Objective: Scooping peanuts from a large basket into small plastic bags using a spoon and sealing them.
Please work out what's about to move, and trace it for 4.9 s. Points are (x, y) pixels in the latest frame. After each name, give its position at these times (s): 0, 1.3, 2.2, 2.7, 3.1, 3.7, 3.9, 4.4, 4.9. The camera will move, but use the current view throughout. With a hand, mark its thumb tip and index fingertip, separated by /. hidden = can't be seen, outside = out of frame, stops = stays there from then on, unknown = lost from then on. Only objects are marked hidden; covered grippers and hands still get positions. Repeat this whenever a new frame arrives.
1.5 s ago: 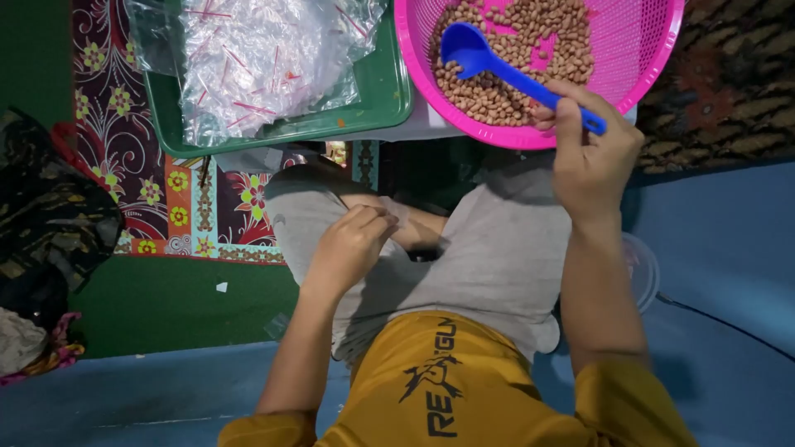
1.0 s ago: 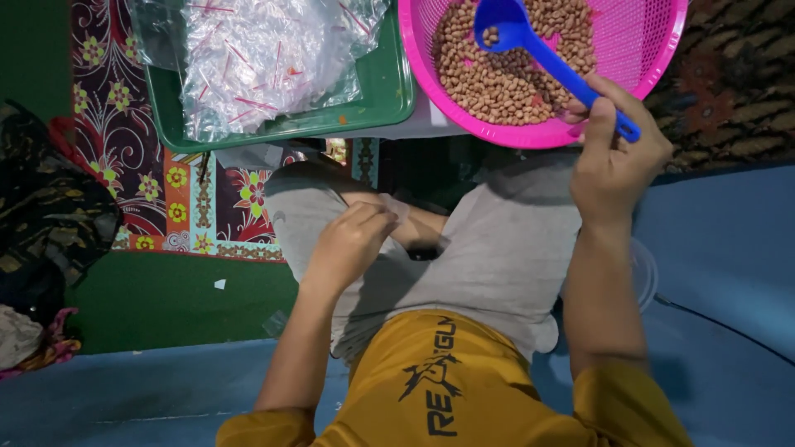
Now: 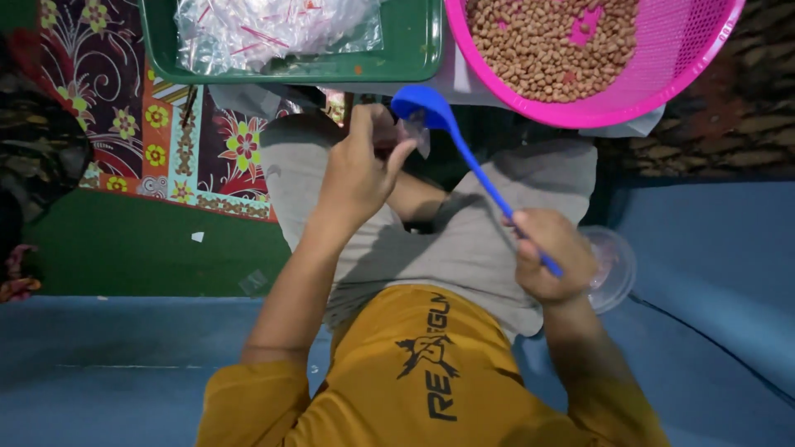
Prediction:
blue plastic spoon: (470, 159) (493, 226) (497, 212) (471, 187) (483, 183) (466, 194) (520, 164) (464, 197) (475, 194)
small clear zip bag: (412, 134) (437, 215) hidden hidden hidden hidden hidden hidden hidden
left hand: (413, 141)/(386, 122) (434, 205)/(434, 201) outside (518, 433)/(670, 381) (528, 400)/(609, 380) (491, 443)/outside (481, 232)/(484, 219) outside outside
right hand: (512, 244)/(510, 220) (443, 213)/(440, 206) (492, 149)/(488, 149) (500, 156)/(484, 167) (478, 146)/(461, 158) (528, 137)/(503, 148) (533, 139)/(507, 152) (530, 136)/(503, 148) (498, 147)/(479, 159)

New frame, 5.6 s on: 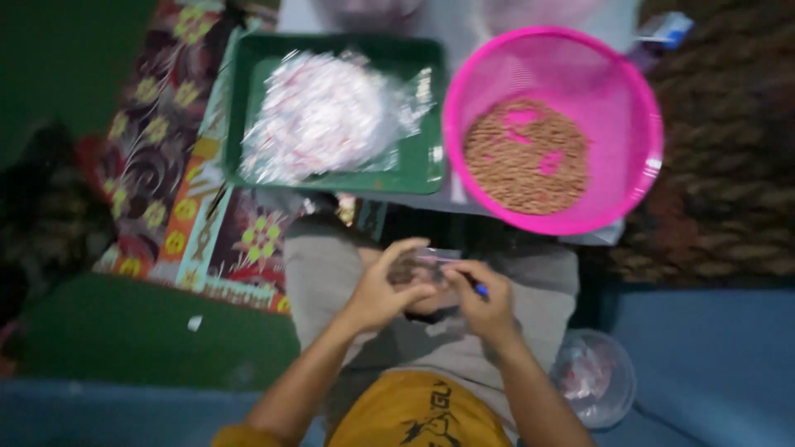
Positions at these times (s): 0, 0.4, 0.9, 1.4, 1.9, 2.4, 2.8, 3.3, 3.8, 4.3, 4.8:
blue plastic spoon: (481, 291) (471, 291) (470, 291) (479, 288) (489, 301) (598, 253) (541, 153) (532, 160) (546, 170) (464, 249) (443, 261)
small clear zip bag: (431, 266) (403, 305) (391, 288) (402, 294) (423, 306) (391, 261) (403, 261) (400, 259) (390, 248) (394, 234) (392, 229)
left hand: (438, 291)/(427, 244) (417, 287)/(418, 286) (426, 284)/(425, 281) (423, 280)/(420, 280) (424, 300)/(428, 294) (377, 280)/(392, 264) (373, 279)/(389, 268) (373, 275)/(388, 263) (384, 262)/(384, 257) (395, 240)/(382, 234) (391, 231)/(377, 229)
right hand: (447, 271)/(444, 271) (436, 277)/(443, 277) (425, 285)/(430, 278) (446, 282)/(446, 283) (458, 300)/(457, 299) (730, 279)/(683, 259) (559, 180)/(564, 159) (569, 180)/(562, 164) (600, 201)/(589, 183) (521, 305)/(508, 280) (476, 338)/(470, 314)

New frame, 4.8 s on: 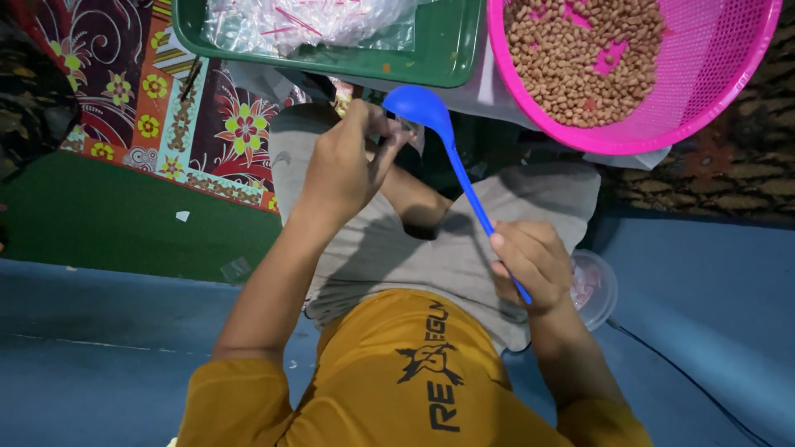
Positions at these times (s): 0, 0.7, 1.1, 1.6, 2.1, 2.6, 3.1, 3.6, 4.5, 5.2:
blue plastic spoon: (462, 178) (509, 230) (505, 235) (511, 226) (506, 235) (501, 243) (497, 242) (507, 233) (509, 223) (492, 208)
small clear zip bag: (407, 134) (459, 220) (459, 217) (451, 211) hidden hidden hidden hidden hidden hidden
small clear zip bag: hidden hidden hidden hidden hidden hidden outside (394, 65) (450, 219) (433, 196)
left hand: (401, 136)/(384, 132) (461, 220)/(458, 213) (456, 213)/(460, 203) (455, 201)/(454, 200) outside (371, 8)/outside outside (395, 21)/(351, 16) (449, 217)/(456, 210) (445, 214)/(436, 204)
right hand: (491, 268)/(487, 241) (464, 212)/(461, 207) (464, 211)/(461, 206) (463, 215)/(475, 192) (466, 228)/(469, 210) (453, 232)/(456, 216) (457, 234)/(459, 220) (457, 229)/(465, 199) (449, 218)/(459, 196) (434, 209)/(444, 204)

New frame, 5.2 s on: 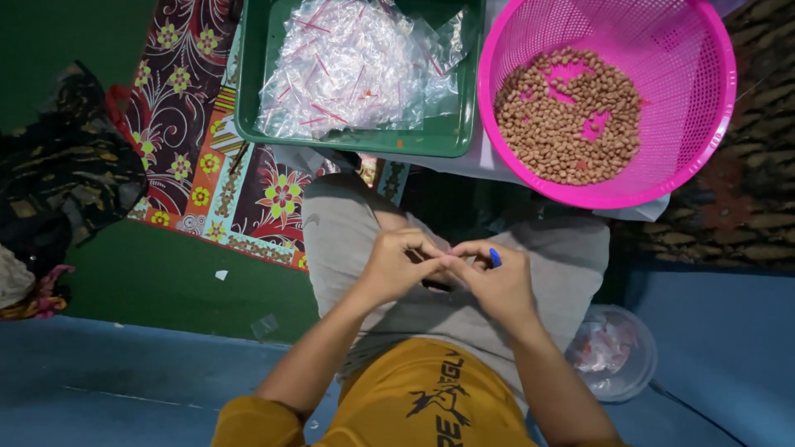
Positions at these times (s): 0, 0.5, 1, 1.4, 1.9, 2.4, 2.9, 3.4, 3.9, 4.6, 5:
blue plastic spoon: (496, 258) (493, 274) (504, 278) (530, 279) (677, 197) (572, 144) (578, 139) (587, 158) (479, 218) stops
small clear zip bag: (441, 248) (434, 227) (434, 238) (448, 255) (394, 210) (410, 224) (421, 235) (411, 211) (426, 202) stops
left hand: (452, 264)/(444, 255) (446, 253)/(443, 250) (441, 256)/(444, 258) (435, 279)/(436, 267) (388, 222)/(390, 216) (404, 234)/(409, 222) (415, 246)/(417, 238) (401, 216)/(402, 209) (419, 203)/(405, 193) (419, 204)/(408, 197) (419, 205)/(408, 200)
right hand: (442, 259)/(451, 255) (452, 253)/(456, 251) (460, 251)/(459, 252) (463, 263)/(471, 267) (772, 252)/(724, 219) (585, 173)/(586, 155) (606, 164)/(600, 144) (646, 196)/(627, 177) (515, 259)/(508, 242) stops

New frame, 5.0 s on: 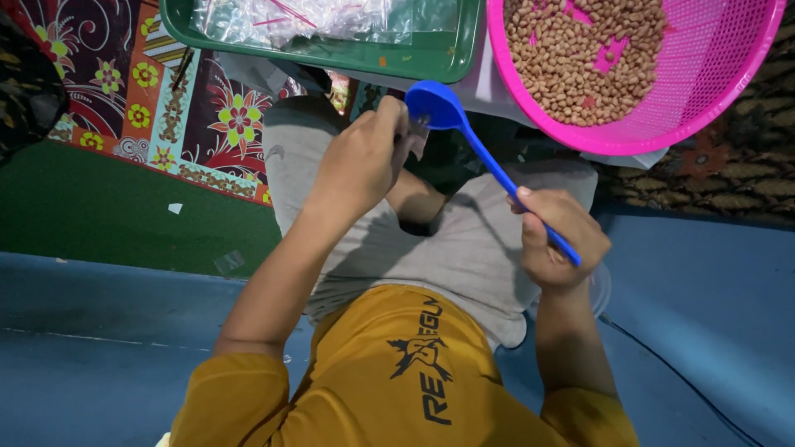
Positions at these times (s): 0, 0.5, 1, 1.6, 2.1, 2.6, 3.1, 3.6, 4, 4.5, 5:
blue plastic spoon: (489, 164) (488, 168) (486, 165) (505, 160) (673, 98) (526, 220) (517, 235) (521, 212) (511, 216) (514, 230) (516, 241)
small clear zip bag: (416, 139) (418, 142) (418, 143) (417, 143) (413, 145) (485, 215) (453, 212) (457, 188) hidden hidden hidden
left hand: (412, 139)/(401, 133) (415, 141)/(402, 135) (412, 142)/(402, 137) (415, 143)/(403, 134) (412, 154)/(410, 150) (451, 216)/(458, 203) (452, 208)/(454, 203) (449, 182)/(458, 174) unknown
right hand: (523, 212)/(515, 193) (522, 212)/(515, 199) (521, 211)/(513, 200) (552, 205)/(542, 181) (637, 199)/(656, 168) (477, 230)/(501, 186) (458, 212)/(457, 204) (469, 208)/(493, 177) (470, 210)/(483, 191) (468, 215)/(470, 200) (468, 223)/(471, 208)

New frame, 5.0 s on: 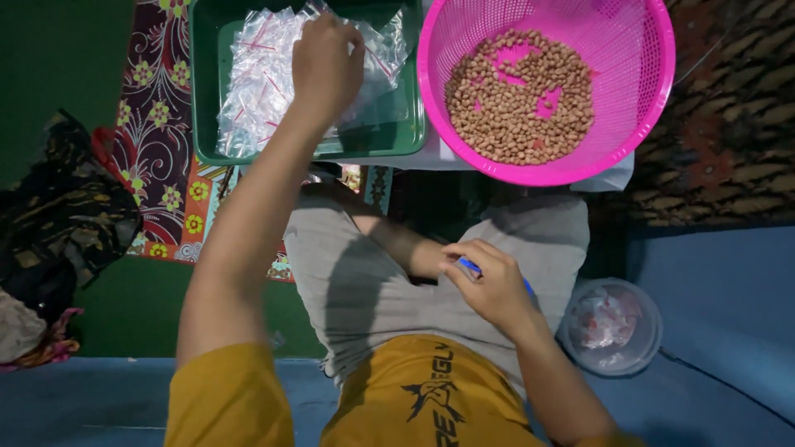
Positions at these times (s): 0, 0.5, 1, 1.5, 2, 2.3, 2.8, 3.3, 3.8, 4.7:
blue plastic spoon: (488, 274) (481, 274) (466, 268) (449, 269) (474, 258) (462, 245) (461, 271) (469, 258) (481, 259) (598, 163)
small clear zip bag: hidden (337, 39) (337, 132) (426, 219) (417, 257) (425, 234) (404, 224) (413, 235) (416, 248) (376, 223)
left hand: (356, 41)/(358, 49) (322, 5)/(307, 12) (317, 87)/(290, 111) (390, 219)/(360, 202) (408, 247)/(410, 246) (412, 246)/(411, 240) (427, 260)/(420, 250) (411, 247)/(405, 248) (399, 267)/(404, 260) (366, 230)/(365, 222)
right hand: (441, 265)/(442, 252) (434, 267)/(433, 254) (422, 255)/(424, 233) (440, 224)/(442, 224) (424, 252)/(418, 247) (419, 242)/(436, 230) (410, 251)/(424, 243) (432, 246)/(435, 252) (432, 252)/(441, 251) (702, 198)/(661, 184)

